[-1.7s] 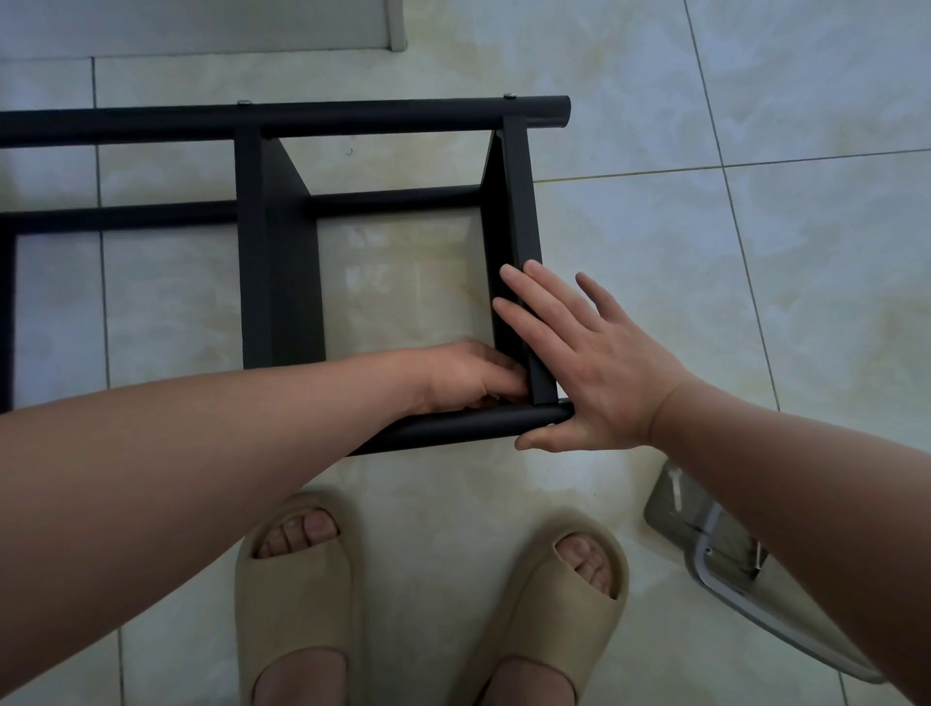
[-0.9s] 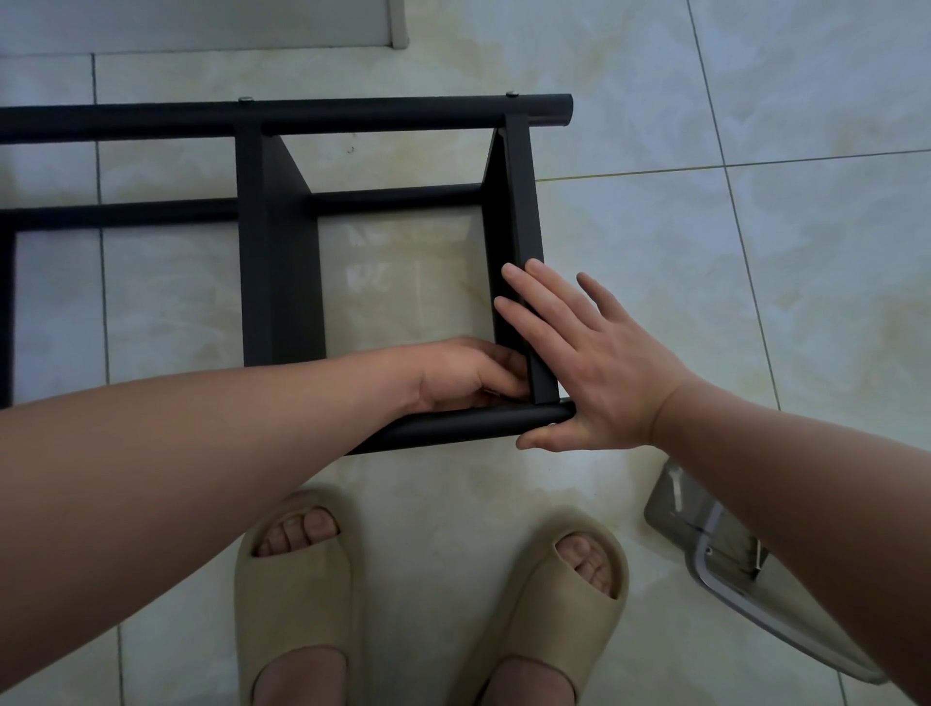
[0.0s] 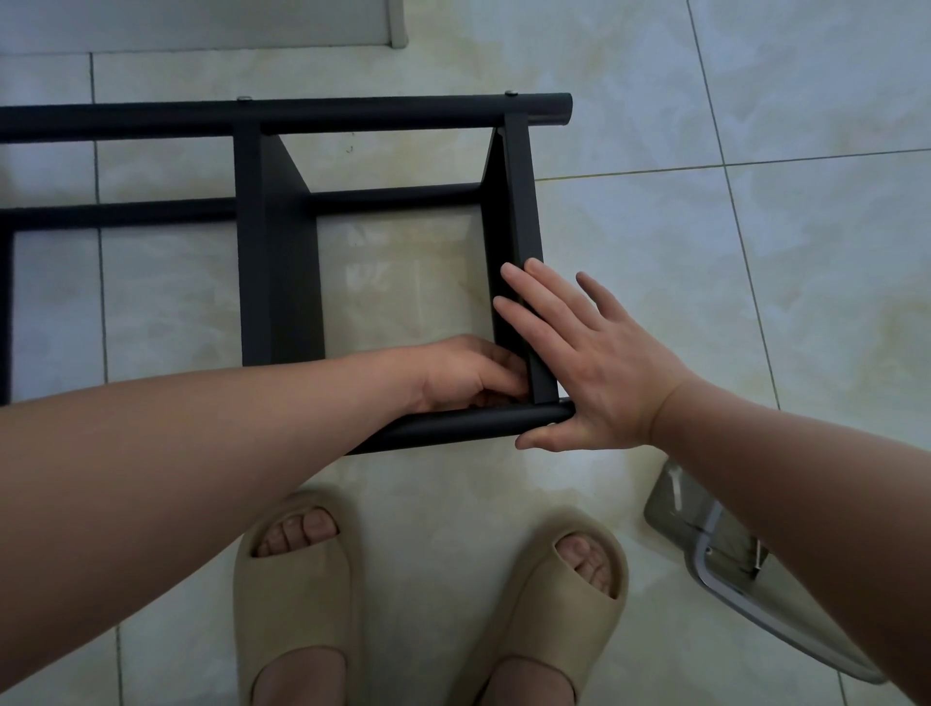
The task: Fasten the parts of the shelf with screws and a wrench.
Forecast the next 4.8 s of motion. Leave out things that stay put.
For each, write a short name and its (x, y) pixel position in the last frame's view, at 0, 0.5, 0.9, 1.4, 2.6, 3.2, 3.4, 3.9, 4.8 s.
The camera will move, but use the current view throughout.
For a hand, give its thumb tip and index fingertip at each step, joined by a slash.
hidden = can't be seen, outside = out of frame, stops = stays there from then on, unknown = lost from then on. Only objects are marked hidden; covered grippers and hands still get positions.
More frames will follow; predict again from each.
left hand: (526, 399)/(539, 399) (520, 396)/(532, 395) (521, 397)/(535, 402) (523, 396)/(535, 399) (522, 399)/(540, 401) (518, 398)/(535, 399) (524, 395)/(542, 397) (525, 397)/(541, 397) (492, 410)/(506, 410)

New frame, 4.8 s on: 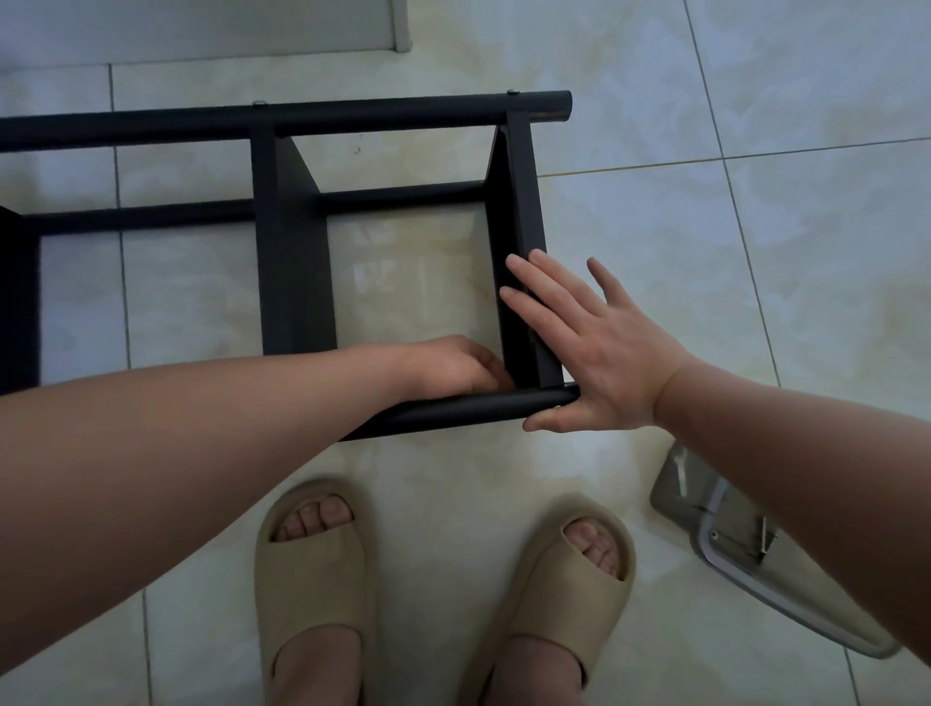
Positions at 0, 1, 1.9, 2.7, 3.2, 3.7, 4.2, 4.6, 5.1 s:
black metal shelf rack: (295, 262) (183, 482) (221, 380) (196, 313) stops
long silver screw: (762, 536) (762, 536) (762, 536) (762, 536) (762, 536) (798, 508) (853, 466) outside (733, 536)
left hand: (501, 396)/(514, 397) (449, 388)/(327, 351) (330, 184)/(301, 159) (848, 535)/(892, 419) (720, 581)/(718, 527) (710, 536)/(707, 524) (763, 536)/(755, 502) (719, 476)/(698, 423) (580, 378)/(511, 400)
right hand: (516, 417)/(512, 290) (618, 403)/(604, 341) (527, 276)/(577, 136) (877, 552)/(855, 507) (788, 536)/(787, 536) (773, 535)/(761, 512) (872, 448)/(887, 461) outside (726, 569)/(703, 540)

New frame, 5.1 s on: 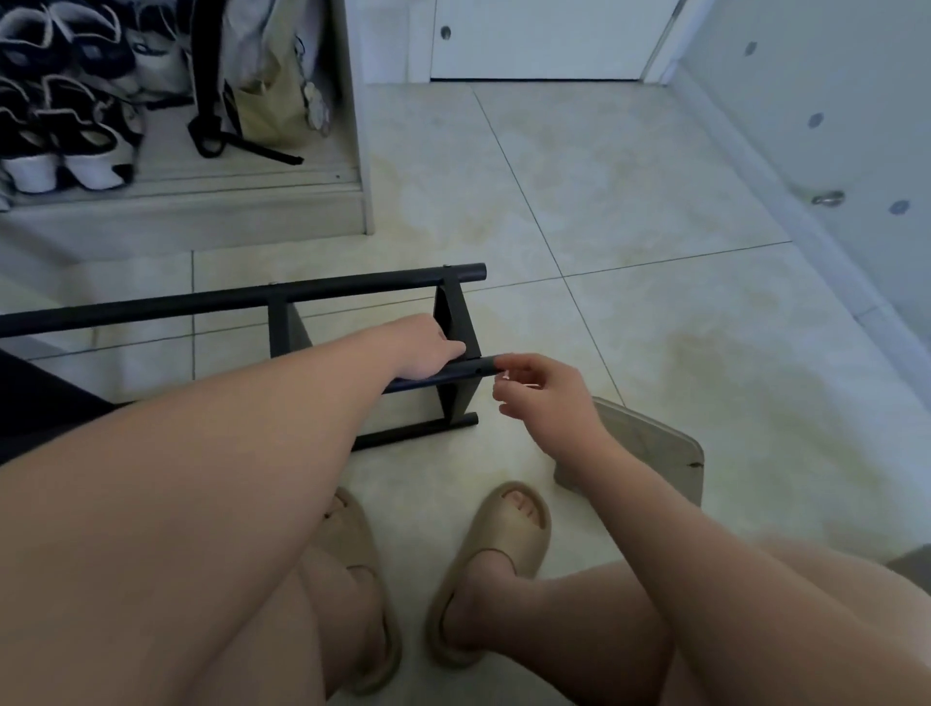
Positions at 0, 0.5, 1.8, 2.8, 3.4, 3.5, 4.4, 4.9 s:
long silver screw: (505, 376) (485, 380) (486, 399) (480, 402) hidden hidden (488, 402) (488, 402)
left hand: (458, 345)/(437, 366) (470, 345)/(459, 370) (485, 366)/(470, 396) (488, 368)/(472, 401) (496, 331)/(479, 319) (550, 340)/(542, 325) (573, 460)/(565, 458) (577, 459)/(568, 456)
right hand: (504, 386)/(489, 370) (494, 396)/(492, 390) (493, 411)/(489, 411) (487, 404)/(496, 408) (538, 407)/(540, 406) (578, 429)/(577, 417) (602, 501)/(602, 492) (606, 492)/(592, 486)

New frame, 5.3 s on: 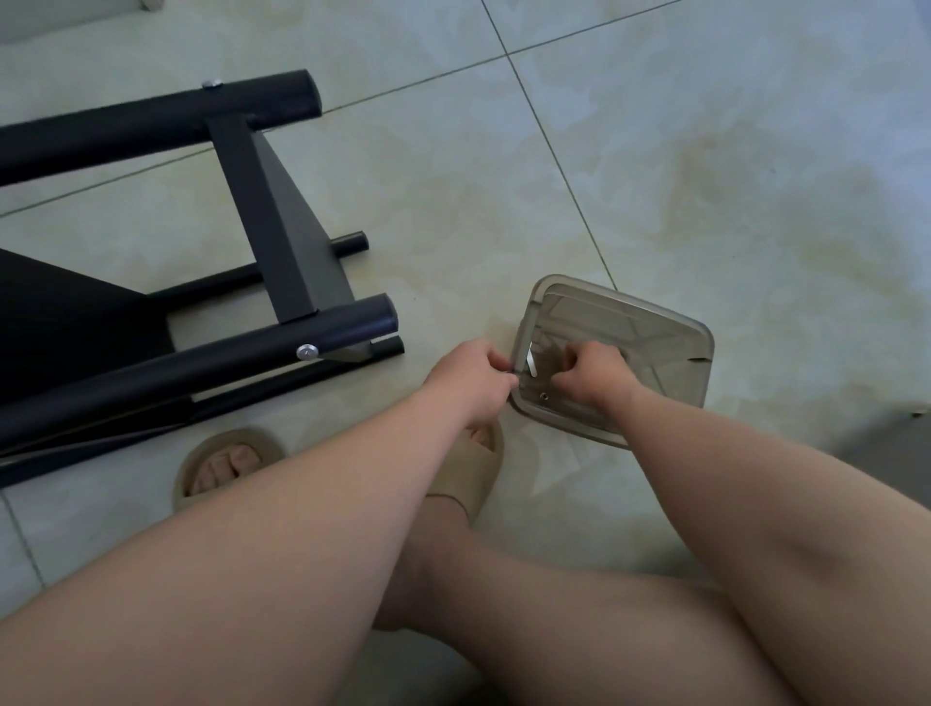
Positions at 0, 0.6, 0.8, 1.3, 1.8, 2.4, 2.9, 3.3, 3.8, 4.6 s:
small metal nut: hidden hidden (597, 365) (327, 400) hidden (185, 334) (204, 252) hidden hidden hidden
left hand: (518, 372)/(510, 367) (517, 373)/(508, 379) (515, 402)/(488, 416) (111, 266)/(259, 408) outside (96, 304)/(176, 306) (126, 237)/(186, 234) (251, 255)/(239, 289) (293, 282)/(297, 289) (291, 317)/(292, 321)
right hand: (561, 381)/(569, 377) (569, 366)/(571, 378) (596, 367)/(613, 381) (363, 390)/(346, 443) unknown

